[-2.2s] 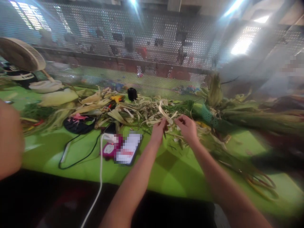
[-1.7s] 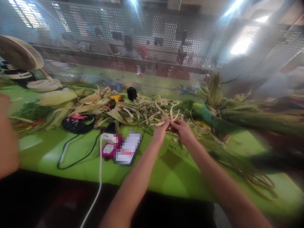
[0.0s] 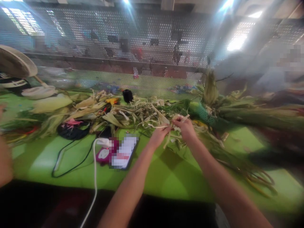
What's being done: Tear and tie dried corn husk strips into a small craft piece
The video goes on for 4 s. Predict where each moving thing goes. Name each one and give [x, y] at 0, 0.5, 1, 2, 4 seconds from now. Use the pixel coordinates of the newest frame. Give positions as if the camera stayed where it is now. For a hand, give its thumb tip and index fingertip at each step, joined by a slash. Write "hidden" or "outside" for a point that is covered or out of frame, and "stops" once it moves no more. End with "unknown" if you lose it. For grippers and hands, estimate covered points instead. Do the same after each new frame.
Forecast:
dried corn husk craft piece: [170, 125] [163, 121] [163, 122] [169, 124] [166, 121]
right hand: [171, 120]/[176, 122] [163, 127]/[167, 129] [166, 126]/[169, 126] [169, 123]/[172, 122] [169, 120]/[170, 123]

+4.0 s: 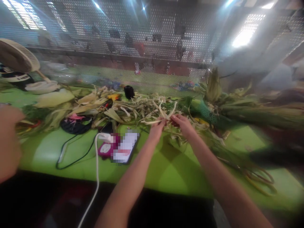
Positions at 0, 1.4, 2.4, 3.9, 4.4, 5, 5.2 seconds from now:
right hand: [170, 117]/[170, 120] [165, 124]/[162, 126] [170, 121]/[172, 121] [171, 119]/[171, 120] [167, 121]/[170, 122] [167, 123]/[164, 123] [168, 122]/[166, 122]

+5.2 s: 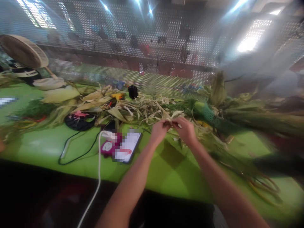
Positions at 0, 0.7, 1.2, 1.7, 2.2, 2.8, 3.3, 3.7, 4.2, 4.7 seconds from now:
dried corn husk craft piece: [169, 118] [172, 120] [171, 120] [170, 121] [169, 120] [171, 120] [168, 118] [166, 118] [162, 119] [168, 122]
left hand: [171, 126]/[171, 125] [173, 126]/[174, 126] [173, 126]/[171, 127] [170, 128]/[171, 127] [170, 129]/[171, 129] [173, 126]/[171, 129] [166, 118]/[163, 119] [166, 117]/[163, 118] [162, 116]/[160, 118] [168, 117]/[169, 122]
right hand: [172, 123]/[169, 123] [175, 119]/[177, 119] [173, 123]/[174, 123] [174, 126]/[173, 127] [174, 126]/[172, 128] [176, 122]/[174, 120] [173, 122]/[172, 122] [165, 128]/[166, 128] [167, 133]/[166, 135] [174, 120]/[176, 124]

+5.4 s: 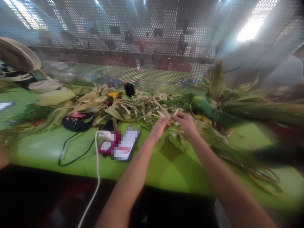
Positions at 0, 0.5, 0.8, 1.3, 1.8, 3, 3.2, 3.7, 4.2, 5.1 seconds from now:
left hand: [170, 117]/[173, 120] [165, 115]/[169, 119] [170, 120]/[172, 121] [177, 127]/[175, 130] [174, 120]/[175, 123] [172, 121]/[173, 122] [174, 122]/[174, 123] [168, 118]/[168, 118] [164, 114]/[163, 119] [173, 119]/[172, 123]

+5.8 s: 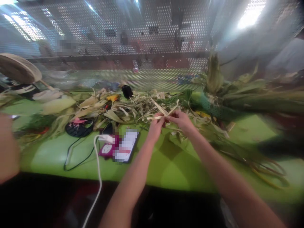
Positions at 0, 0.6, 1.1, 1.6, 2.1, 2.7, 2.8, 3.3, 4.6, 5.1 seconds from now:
left hand: [166, 116]/[165, 117] [166, 116]/[163, 118] [164, 115]/[165, 116] [170, 118]/[169, 120] [173, 120]/[173, 123] [163, 114]/[163, 116] [162, 114]/[163, 116] [165, 115]/[166, 119] [164, 118]/[162, 119] [161, 113]/[162, 115]
right hand: [166, 116]/[169, 117] [165, 116]/[167, 120] [168, 116]/[168, 118] [170, 113]/[172, 115] [169, 114]/[172, 115] [166, 116]/[169, 120] [164, 119]/[168, 122] [168, 114]/[169, 115] [168, 118]/[167, 116] [167, 122]/[162, 118]

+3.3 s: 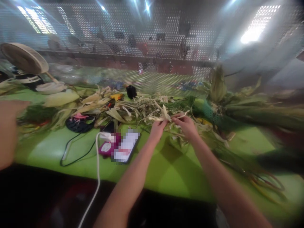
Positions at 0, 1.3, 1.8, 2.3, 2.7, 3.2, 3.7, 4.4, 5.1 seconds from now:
left hand: [168, 119]/[168, 123] [167, 121]/[165, 122] [165, 117]/[165, 119] [171, 121]/[171, 124] [172, 122]/[172, 124] [164, 118]/[164, 123] [169, 124]/[170, 125] [172, 126]/[173, 129] [170, 127]/[169, 129]
right hand: [172, 119]/[172, 119] [171, 122]/[171, 120] [170, 126]/[165, 122] [171, 121]/[170, 121] [172, 119]/[172, 117] [170, 119]/[170, 119] [170, 121]/[168, 120] [171, 120]/[175, 117] [171, 123]/[173, 127]

